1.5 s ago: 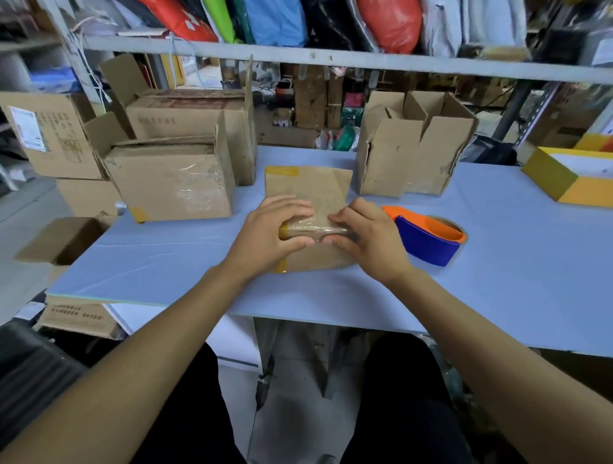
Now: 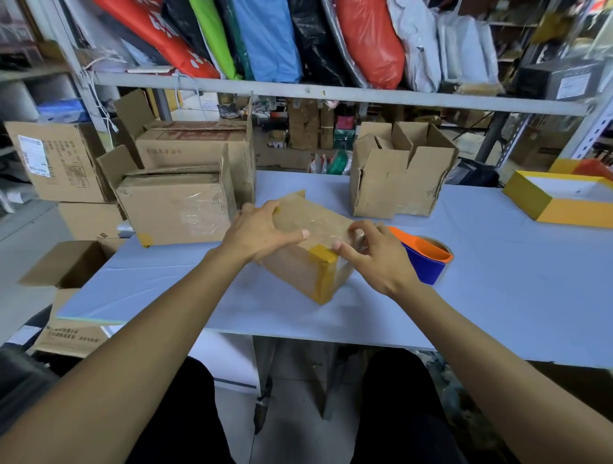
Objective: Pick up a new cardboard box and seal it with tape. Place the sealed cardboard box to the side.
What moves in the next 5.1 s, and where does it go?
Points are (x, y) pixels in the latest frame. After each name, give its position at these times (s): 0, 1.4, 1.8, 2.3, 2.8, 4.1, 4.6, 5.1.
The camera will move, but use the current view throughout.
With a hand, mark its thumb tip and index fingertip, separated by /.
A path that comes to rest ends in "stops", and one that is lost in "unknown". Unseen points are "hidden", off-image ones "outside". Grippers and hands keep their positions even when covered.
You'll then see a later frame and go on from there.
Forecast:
cardboard box with yellow tape patches: (305, 249) (163, 245) (154, 241) (141, 243) stops
plain small cardboard box: (377, 172) (377, 172) (377, 172) (377, 172) (377, 172) (296, 242) (294, 265) (293, 269)
orange and blue tape dispenser: (423, 255) (423, 255) (423, 255) (423, 255) (423, 255) (423, 255) (404, 259) (406, 247)
left hand: (309, 232)/(282, 204) (127, 268)/(69, 233) (122, 264)/(42, 219) (236, 196)/(197, 142) (367, 170)/(352, 134) (369, 237)/(357, 206) (360, 239)/(347, 226) (359, 240)/(348, 228)
right hand: (335, 242)/(346, 233) (186, 266)/(189, 228) (175, 266)/(179, 220) (280, 201)/(308, 146) (393, 175)/(420, 151) (361, 224)/(370, 204) (410, 259)/(405, 234) (407, 268)/(403, 225)

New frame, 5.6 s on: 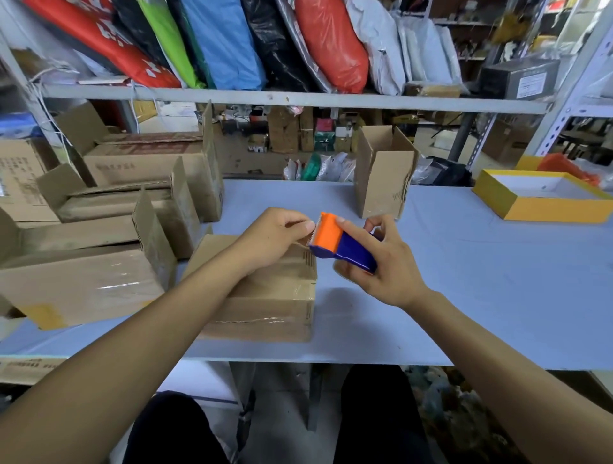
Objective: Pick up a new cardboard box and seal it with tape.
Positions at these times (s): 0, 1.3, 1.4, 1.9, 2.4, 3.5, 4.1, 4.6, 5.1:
orange and blue tape dispenser: (345, 245) (348, 246) (346, 251) (347, 251) (344, 253) (352, 245) (373, 260) (365, 254) (358, 257)
left hand: (309, 224)/(310, 241) (313, 232)/(323, 235) (310, 235)/(323, 237) (308, 239)/(315, 240) (312, 249)/(315, 243) (311, 232)/(321, 235) (285, 230)/(283, 228) (274, 237)/(269, 232) (274, 239)/(268, 227)
right hand: (339, 262)/(341, 215) (345, 257)/(344, 216) (343, 262)/(342, 220) (343, 266)/(344, 222) (340, 267)/(342, 223) (345, 261)/(349, 218) (367, 276)/(360, 231) (358, 255)/(348, 223) (350, 257)/(339, 228)

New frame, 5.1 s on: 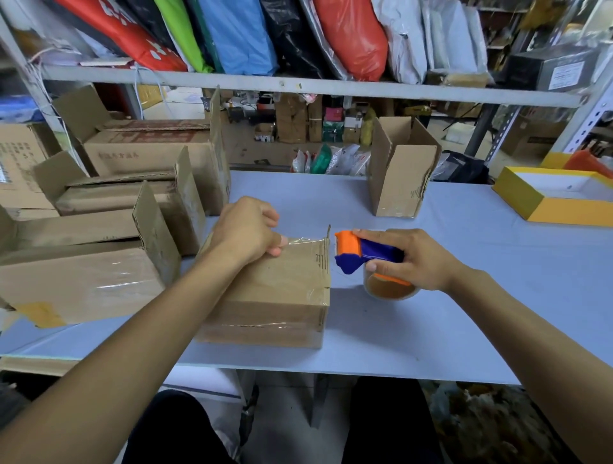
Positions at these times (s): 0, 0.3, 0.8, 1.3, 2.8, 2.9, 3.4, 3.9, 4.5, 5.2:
orange and blue tape dispenser: (374, 260) (369, 262) (370, 262) (375, 271) (354, 244) (351, 244) (387, 263) (371, 278) (374, 278) (377, 285)
left hand: (285, 240)/(278, 226) (289, 245)/(278, 228) (343, 256)/(339, 230) (337, 268)/(339, 256) (311, 236)/(315, 239) (307, 232)/(306, 235) (267, 243)/(262, 256) (265, 250)/(234, 241) (342, 285)/(329, 254) (338, 291)/(333, 272)
right hand: (368, 262)/(356, 229) (364, 263)/(350, 231) (367, 261)/(354, 230) (366, 270)/(348, 242) (352, 242)/(345, 208) (350, 242)/(343, 208) (384, 259)/(369, 231) (367, 274)/(353, 244) (370, 276)/(357, 243) (367, 281)/(349, 251)

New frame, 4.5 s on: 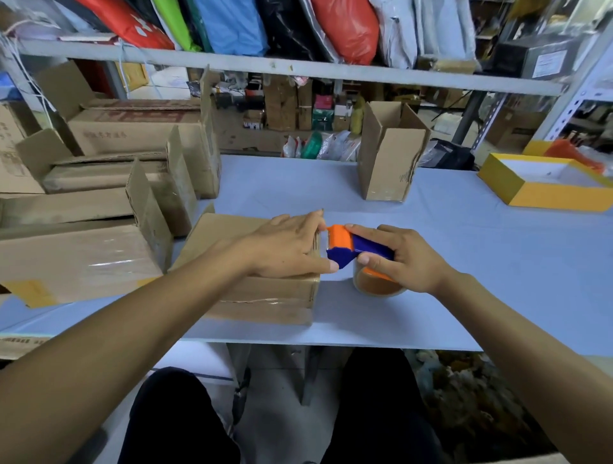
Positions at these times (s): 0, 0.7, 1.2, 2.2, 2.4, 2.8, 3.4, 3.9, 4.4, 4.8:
orange and blue tape dispenser: (365, 255) (369, 261) (374, 261) (355, 252) (357, 258) (352, 263) (359, 263) (388, 269) (367, 278) (386, 269)
left hand: (334, 261)/(321, 232) (330, 266)/(325, 249) (323, 265)/(315, 259) (251, 233)/(251, 237) (255, 242)/(251, 250) (256, 253)/(236, 248) (308, 257)/(324, 233) (310, 257)/(320, 225) (312, 259)/(333, 268) (327, 270)/(313, 273)
right hand: (360, 252)/(348, 222) (358, 257)/(340, 230) (368, 256)/(351, 231) (355, 245)/(341, 214) (357, 252)/(342, 225) (354, 255)/(338, 228) (356, 258)/(342, 228) (383, 264)/(366, 235) (356, 271)/(336, 247) (381, 265)/(366, 239)

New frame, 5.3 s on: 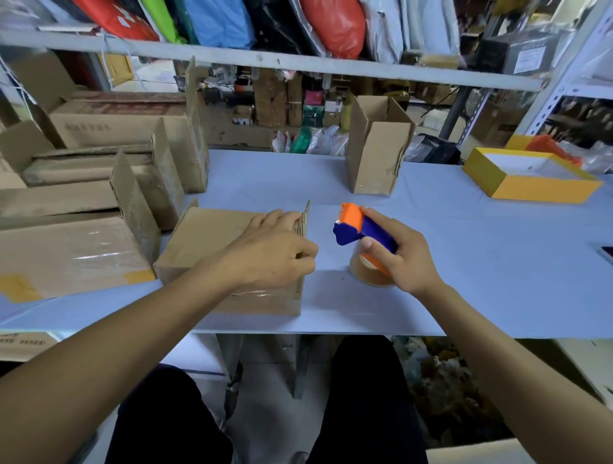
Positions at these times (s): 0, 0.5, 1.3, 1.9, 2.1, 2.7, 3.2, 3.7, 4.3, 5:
plain small cardboard box: (236, 260) (236, 261) (235, 261) (252, 262) (258, 253) (255, 251) (264, 224) (263, 217) stops
orange and blue tape dispenser: (368, 239) (360, 237) (374, 251) stops
left hand: (306, 259)/(300, 264) (306, 262)/(300, 266) (274, 239)/(280, 220) (234, 229)/(200, 215) (236, 226)/(206, 196) (246, 209)/(238, 215) (268, 234)/(269, 209) (262, 234)/(264, 207) (262, 238)/(266, 214) (257, 236)/(265, 217)
right hand: (365, 237)/(363, 208) (354, 256)/(367, 224) (288, 230)/(289, 218) (302, 226)/(300, 222) (309, 221)/(309, 215) (317, 245)/(309, 232) (285, 238)/(295, 228) (278, 226)/(289, 225) (285, 235)/(286, 224) (289, 232)/(291, 227)

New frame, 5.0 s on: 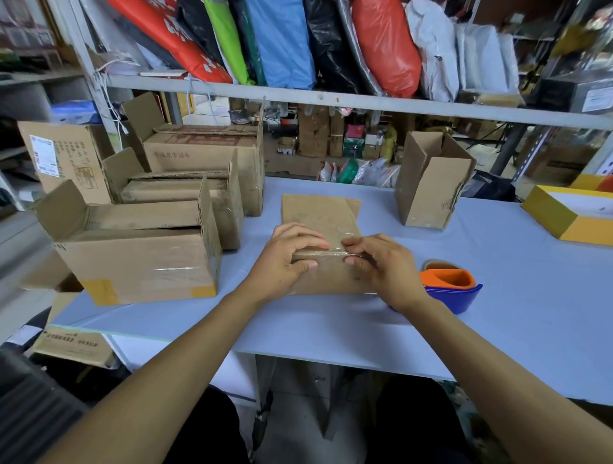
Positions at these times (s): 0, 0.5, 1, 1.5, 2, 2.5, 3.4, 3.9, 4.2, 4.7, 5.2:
plain small cardboard box: (324, 244) (321, 247) (322, 246) (327, 236) (322, 219) (330, 235) (319, 269) (319, 275) stops
orange and blue tape dispenser: (445, 288) (445, 288) (445, 288) (445, 288) (445, 288) (445, 288) (446, 291) (451, 270) (435, 286) (435, 272) (450, 249)
left hand: (317, 262)/(325, 243) (325, 266)/(329, 237) (315, 236)/(291, 219) (300, 214)/(291, 199) (350, 238)/(322, 162) (347, 247)/(333, 206) (377, 249)/(359, 230) (368, 248)/(356, 236) (366, 248)/(356, 236) (366, 246)/(358, 236) (366, 241)/(367, 239)
right hand: (348, 261)/(350, 256) (380, 247)/(371, 241) (346, 244)/(370, 239) (355, 235)/(355, 223) (351, 195)/(357, 189) (371, 225)/(363, 232) (437, 289)/(431, 267) (436, 270)/(436, 241) (411, 293)/(416, 255) (420, 284)/(419, 270) (434, 265)/(429, 230)

